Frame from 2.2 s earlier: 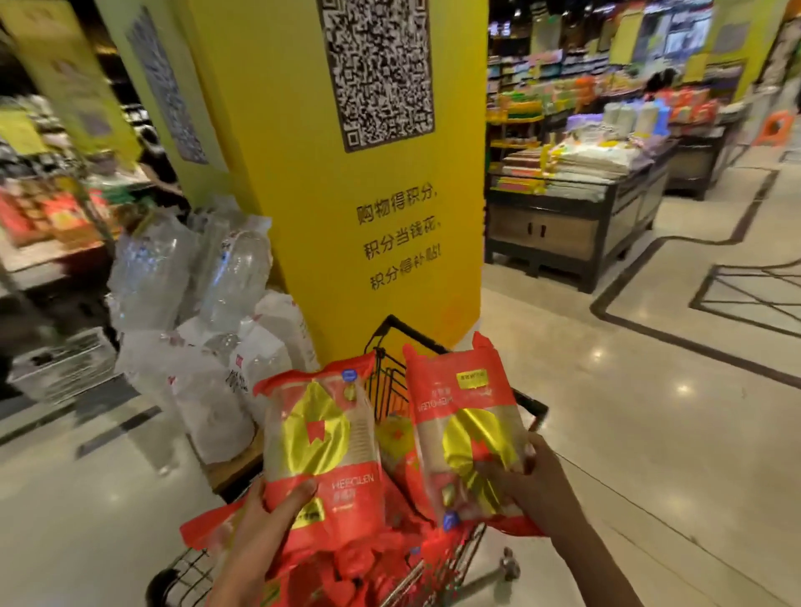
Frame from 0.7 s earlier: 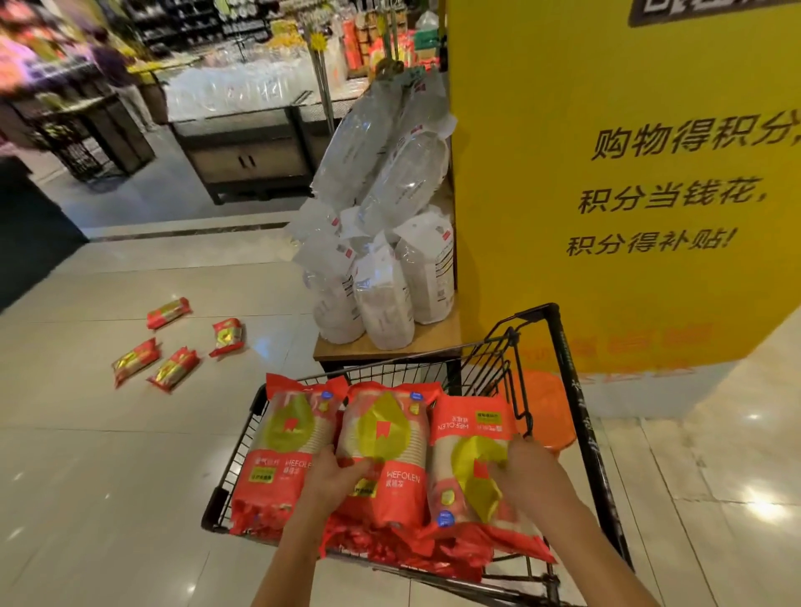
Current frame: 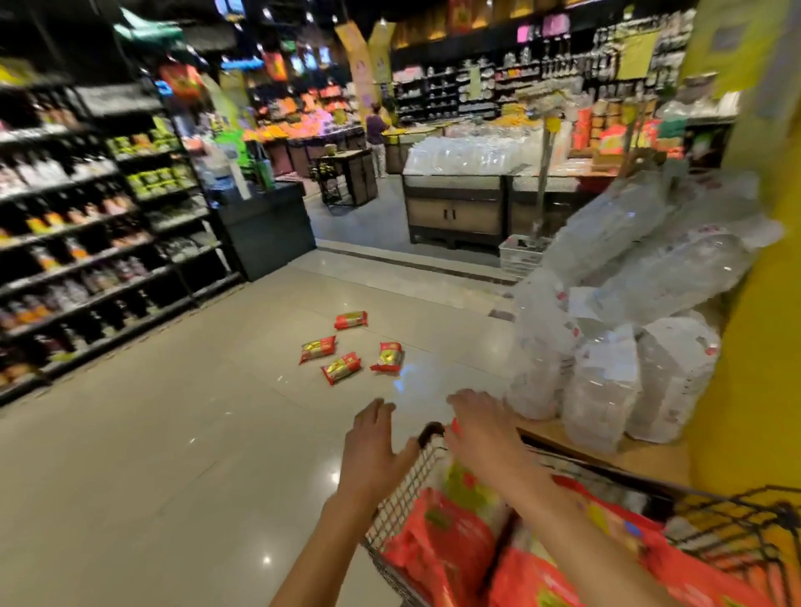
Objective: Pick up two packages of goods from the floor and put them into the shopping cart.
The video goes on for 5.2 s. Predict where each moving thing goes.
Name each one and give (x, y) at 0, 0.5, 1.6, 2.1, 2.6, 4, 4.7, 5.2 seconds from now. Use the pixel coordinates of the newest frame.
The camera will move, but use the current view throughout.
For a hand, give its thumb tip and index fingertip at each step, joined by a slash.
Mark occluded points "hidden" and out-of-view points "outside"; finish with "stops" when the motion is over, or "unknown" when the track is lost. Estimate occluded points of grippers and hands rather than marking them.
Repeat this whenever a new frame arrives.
red and gold package: (342, 368) (342, 368) (342, 368) (342, 368) (342, 368) (346, 316) (360, 211) (361, 225)
red and gold package: (389, 358) (389, 358) (389, 358) (389, 358) (389, 358) (385, 314) (385, 211) (351, 236)
left hand: (415, 434)/(394, 401) (253, 412)/(246, 393) (278, 265)/(282, 267) (306, 259)/(306, 263) (338, 297)/(336, 297) (345, 313)/(344, 315) (357, 207)/(361, 211) (358, 222)/(365, 222)
right hand: (449, 423)/(448, 395) (294, 386)/(302, 372) (294, 269)/(300, 264) (336, 265)/(342, 265) (362, 293)/(366, 293) (379, 314)/(390, 318) (373, 211)/(390, 215) (339, 241)/(345, 245)

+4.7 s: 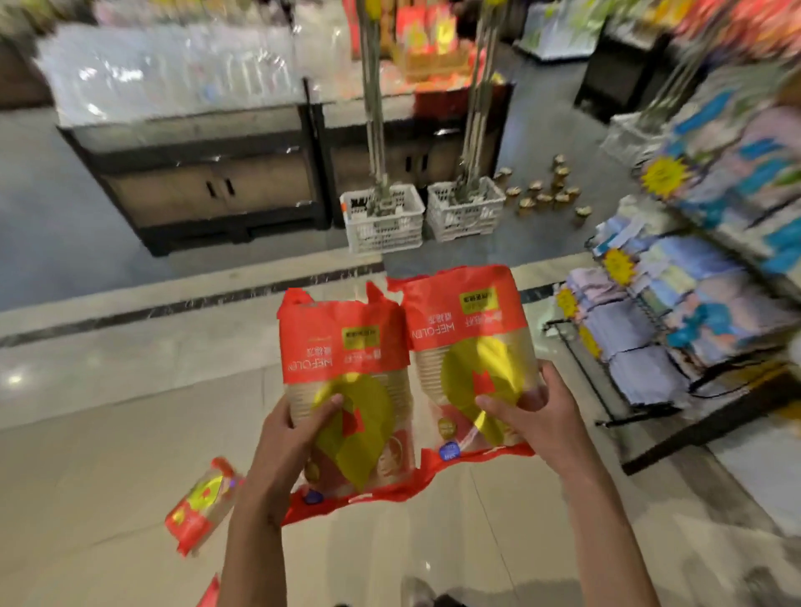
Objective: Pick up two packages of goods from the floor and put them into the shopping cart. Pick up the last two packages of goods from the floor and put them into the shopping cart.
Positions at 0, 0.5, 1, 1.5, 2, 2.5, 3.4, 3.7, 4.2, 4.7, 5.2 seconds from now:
red and gold package: (348, 403) (621, 544) hidden hidden hidden hidden outside outside outside outside outside
red and gold package: (473, 363) outside hidden hidden hidden hidden hidden outside outside outside outside
left hand: (339, 400)/(335, 390) (636, 576)/(636, 536) unknown
right hand: (480, 404)/(509, 368) outside unknown

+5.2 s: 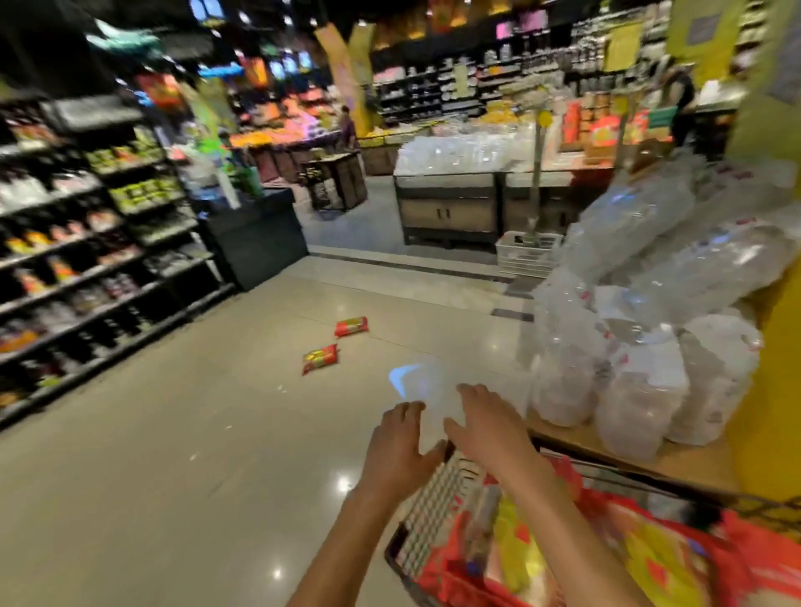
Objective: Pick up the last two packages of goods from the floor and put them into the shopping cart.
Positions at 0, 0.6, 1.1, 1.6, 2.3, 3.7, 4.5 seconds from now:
left hand: (448, 440)/(423, 402) (219, 439)/(212, 413) (227, 346)/(230, 333) (243, 298)/(242, 289) (277, 260)/(277, 253) (322, 349)/(321, 349) (318, 333)/(315, 340)
right hand: (446, 413)/(458, 383) (217, 425)/(231, 401) (238, 340)/(243, 329) (258, 289)/(263, 285) (300, 256)/(301, 253) (340, 327)/(348, 331) (345, 318)/(353, 324)

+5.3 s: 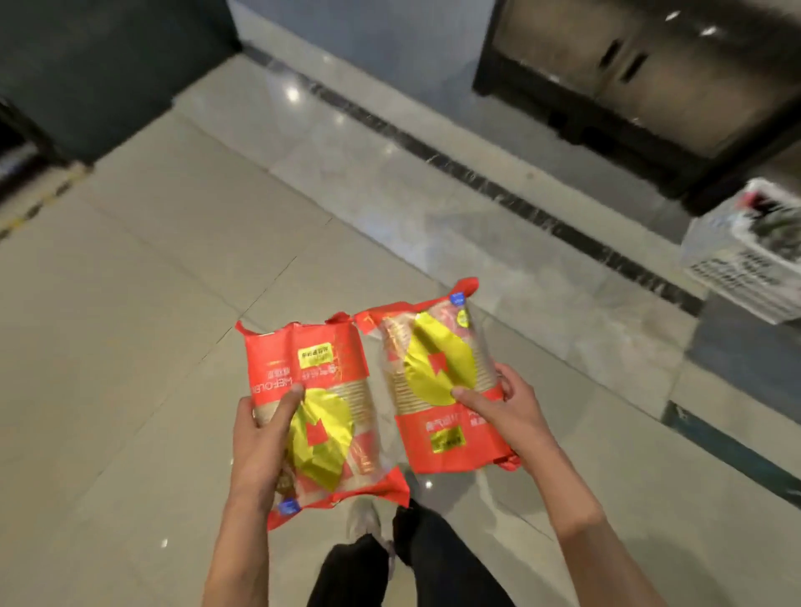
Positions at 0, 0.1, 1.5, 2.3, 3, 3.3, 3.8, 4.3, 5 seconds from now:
red and gold package: (315, 415) (351, 411) hidden hidden hidden hidden hidden hidden hidden
red and gold package: (438, 382) (483, 381) hidden hidden hidden hidden hidden hidden hidden
left hand: (300, 391)/(282, 394) (333, 373)/(312, 374) unknown
right hand: (453, 400)/(472, 379) (505, 405)/(523, 383) unknown

